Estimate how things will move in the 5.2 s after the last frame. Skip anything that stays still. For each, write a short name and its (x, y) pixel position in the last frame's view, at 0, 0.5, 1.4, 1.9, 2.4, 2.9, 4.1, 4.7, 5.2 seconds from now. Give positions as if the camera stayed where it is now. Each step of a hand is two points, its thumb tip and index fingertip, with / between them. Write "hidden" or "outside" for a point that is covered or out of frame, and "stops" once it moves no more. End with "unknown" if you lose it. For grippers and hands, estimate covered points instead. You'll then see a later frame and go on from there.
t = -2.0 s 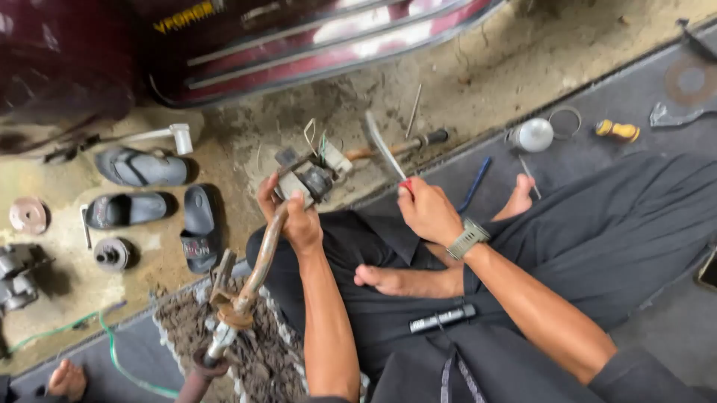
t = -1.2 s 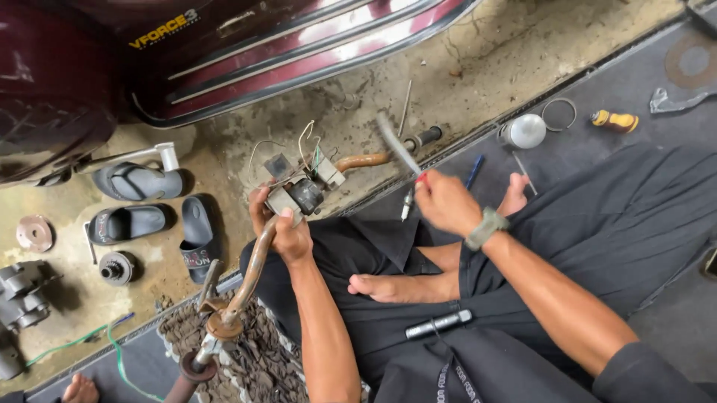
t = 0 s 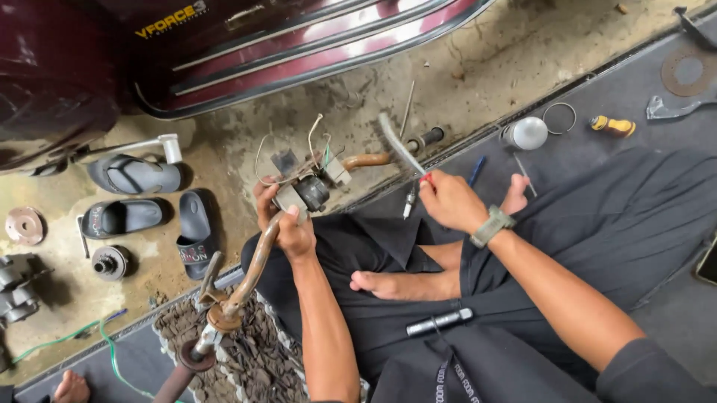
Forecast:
wire brush with red handle: (409, 160) (404, 165) (409, 160) (401, 165) (427, 155) (406, 164) (411, 163) (411, 163) (404, 170)
right hand: (425, 183)/(431, 187) (418, 190)/(424, 194) (420, 182)/(428, 187) (413, 192)/(422, 195) (429, 171)/(437, 182) (414, 187)/(421, 191) (419, 187)/(426, 191) (423, 189)/(429, 193) (417, 197)/(421, 195)

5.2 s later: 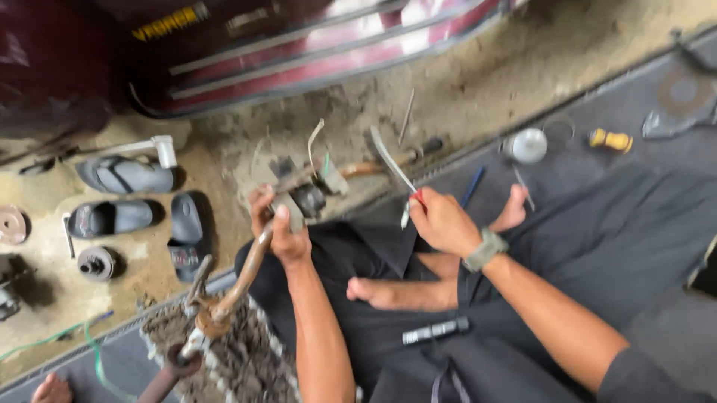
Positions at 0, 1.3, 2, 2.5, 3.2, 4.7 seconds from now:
wire brush with red handle: (401, 176) (417, 152) (418, 145) (426, 170) (422, 166) (419, 147)
right hand: (414, 203)/(418, 201) (428, 172)/(435, 180) (425, 164)/(432, 171) (437, 195)/(443, 199) (431, 192)/(439, 197) (429, 169)/(436, 177)

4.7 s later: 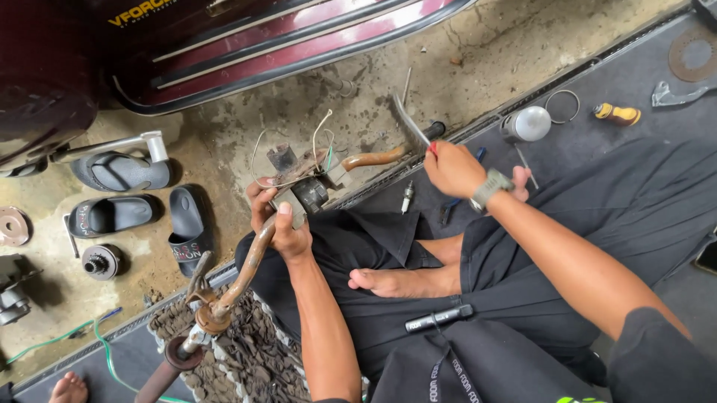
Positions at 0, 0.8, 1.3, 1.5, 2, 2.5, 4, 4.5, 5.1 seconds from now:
rusty handlebar with mounting plate and wires: (301, 190) (300, 192) (302, 191) (302, 186) (287, 180) (283, 177) (277, 183) (280, 185) (283, 187)
wire brush with red handle: (418, 132) (417, 166) (416, 141) (423, 161) (403, 147) (400, 151) (391, 170) (390, 161) (395, 159)
left hand: (286, 210)/(274, 193) (286, 210)/(275, 195) (291, 210)/(279, 192) (295, 213)/(274, 182) (277, 210)/(247, 189) (245, 195)/(246, 175) (234, 192)/(232, 187) (237, 194)/(235, 185) (239, 195)/(238, 187)
right hand: (428, 155)/(436, 163) (425, 192)/(432, 195) (424, 164)/(433, 171) (434, 186)/(443, 192) (412, 170)/(420, 178) (407, 174)/(415, 182) (402, 192)/(409, 193) (398, 181)/(405, 187) (402, 180)/(410, 185)

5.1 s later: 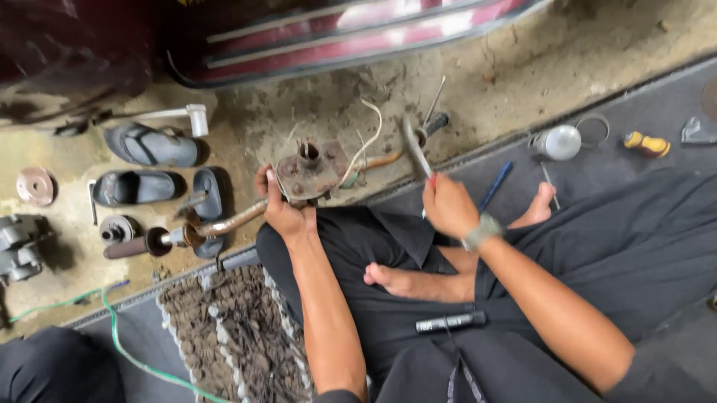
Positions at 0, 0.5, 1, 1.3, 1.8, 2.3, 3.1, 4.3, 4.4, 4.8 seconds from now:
wire brush with red handle: (421, 160) (421, 156) (413, 168) (410, 169) (424, 158) (436, 156) (487, 138) (424, 148) (419, 155) (413, 159)
spark plug: (426, 204) (426, 204) (426, 204) (426, 204) (426, 204) (435, 200) hidden (504, 186) stops
right hand: (426, 181)/(432, 188) (425, 176)/(430, 179) (422, 193)/(428, 192) (422, 195)/(429, 198) (428, 183)/(443, 187) (425, 198)/(448, 183) (482, 166)/(502, 163) (428, 168)/(437, 174) (425, 177)/(434, 184) (423, 183)/(432, 187)

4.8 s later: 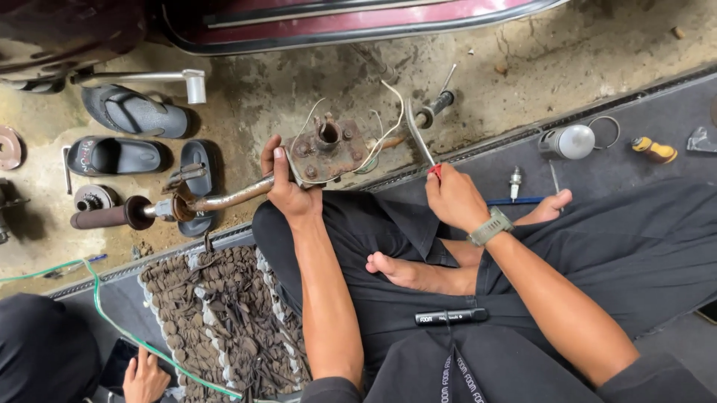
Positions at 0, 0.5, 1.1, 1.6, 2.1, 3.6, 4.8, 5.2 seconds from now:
right hand: (432, 176)/(440, 180) (432, 174)/(440, 178) (433, 171)/(436, 174) (437, 163)/(443, 166) (430, 178)/(436, 179) (429, 180)/(435, 183) (428, 178)/(433, 182) (434, 162)/(438, 168)

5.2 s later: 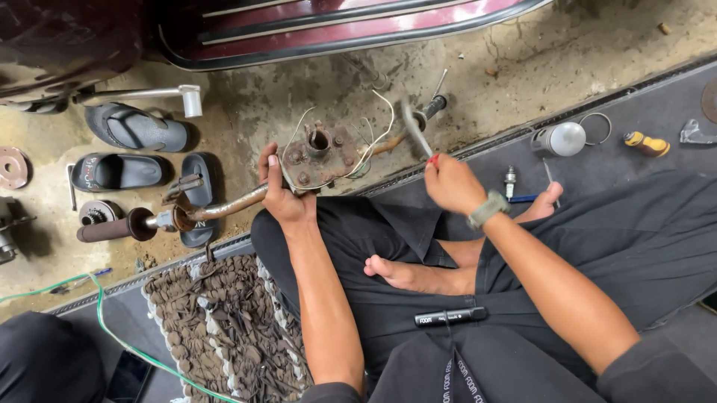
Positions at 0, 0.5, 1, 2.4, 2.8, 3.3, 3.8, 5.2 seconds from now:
wire brush with red handle: (421, 142) (414, 151) (429, 134) (415, 151) (427, 141) (415, 153) (425, 139) (438, 132)
right hand: (428, 162)/(432, 168) (423, 176)/(432, 181) (431, 154)/(438, 164) (424, 179)/(432, 182) (430, 160)/(435, 169) (425, 179)/(430, 184) (430, 158)/(434, 167) (450, 153)/(457, 153)

